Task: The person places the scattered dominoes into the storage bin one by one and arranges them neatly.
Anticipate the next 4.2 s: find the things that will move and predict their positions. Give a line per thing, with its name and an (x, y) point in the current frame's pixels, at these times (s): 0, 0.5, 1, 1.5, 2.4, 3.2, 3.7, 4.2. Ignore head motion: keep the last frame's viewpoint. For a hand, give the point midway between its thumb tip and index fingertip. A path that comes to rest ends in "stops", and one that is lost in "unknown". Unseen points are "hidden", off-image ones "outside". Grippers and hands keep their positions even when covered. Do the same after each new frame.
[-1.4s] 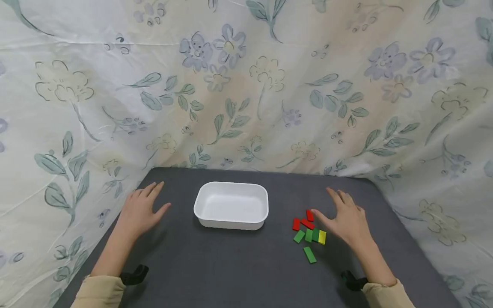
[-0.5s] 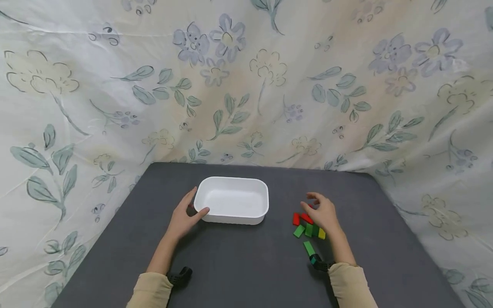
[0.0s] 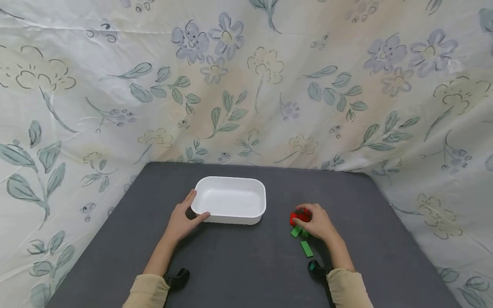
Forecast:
red domino: (293, 219) (293, 219) (293, 219) (293, 212) (285, 198) (255, 193) (239, 193) (227, 195)
right hand: (296, 215) (295, 220) (294, 221) (295, 213) (287, 200) (258, 195) (240, 194) (229, 196)

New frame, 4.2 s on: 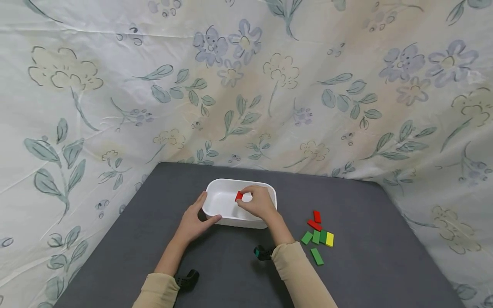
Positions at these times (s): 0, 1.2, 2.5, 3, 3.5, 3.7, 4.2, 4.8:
red domino: (239, 197) (220, 196) stops
right hand: (240, 198) (221, 200) (240, 192) (289, 203) (324, 218) (328, 219) (325, 220) (320, 218)

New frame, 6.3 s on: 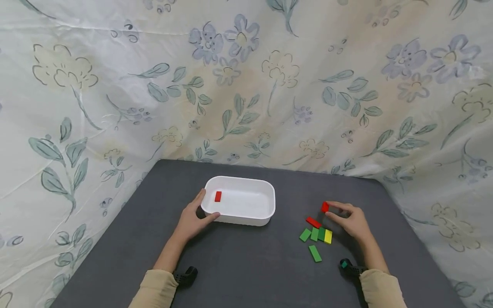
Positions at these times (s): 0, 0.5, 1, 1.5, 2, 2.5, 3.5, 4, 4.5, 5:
red domino: (325, 207) (342, 197) (324, 196) (292, 192) (260, 189) (233, 191) (222, 197) stops
right hand: (329, 209) (346, 199) (327, 197) (296, 193) (264, 191) (236, 192) (225, 197) stops

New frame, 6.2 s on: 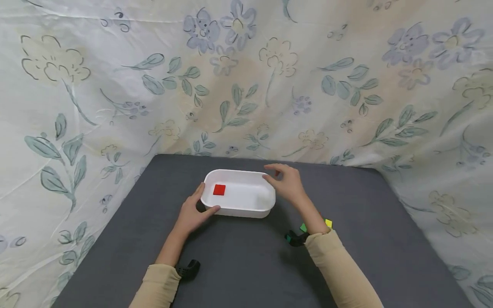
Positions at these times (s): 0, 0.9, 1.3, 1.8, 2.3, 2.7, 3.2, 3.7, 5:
red domino: (313, 213) (313, 213) (313, 213) (313, 214) (314, 215) (319, 210) (330, 203) (332, 192) (274, 176)
right hand: (266, 173) (321, 210) (317, 212) (317, 214) (317, 215) (322, 211) (334, 204) (336, 194) (277, 178)

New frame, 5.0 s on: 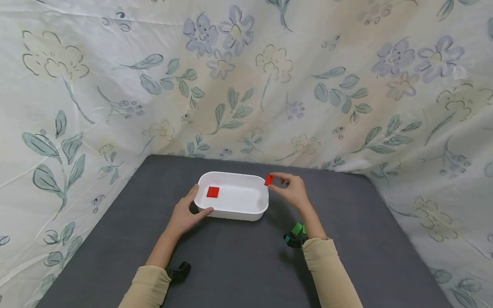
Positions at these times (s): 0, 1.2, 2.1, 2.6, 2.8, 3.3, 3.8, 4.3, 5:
red domino: (268, 180) (225, 184) (222, 193) stops
right hand: (271, 181) (227, 184) (225, 193) (225, 191) (224, 191) (224, 190) (223, 184) (233, 185) (281, 192)

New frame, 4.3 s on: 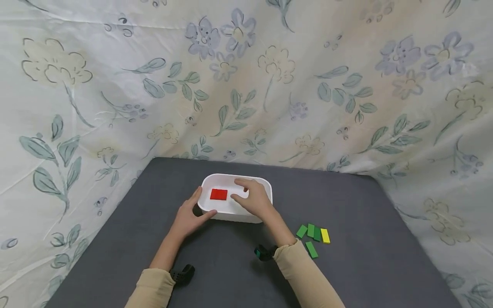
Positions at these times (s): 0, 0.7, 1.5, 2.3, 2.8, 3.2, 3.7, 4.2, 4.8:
yellow domino: (325, 235) (325, 235) (325, 235) (322, 239) (322, 239) (323, 235) (326, 223) (316, 210) (287, 196)
right hand: (234, 189) (283, 197) (333, 219) (327, 241) (326, 241) (328, 239) (331, 227) (321, 215) (291, 200)

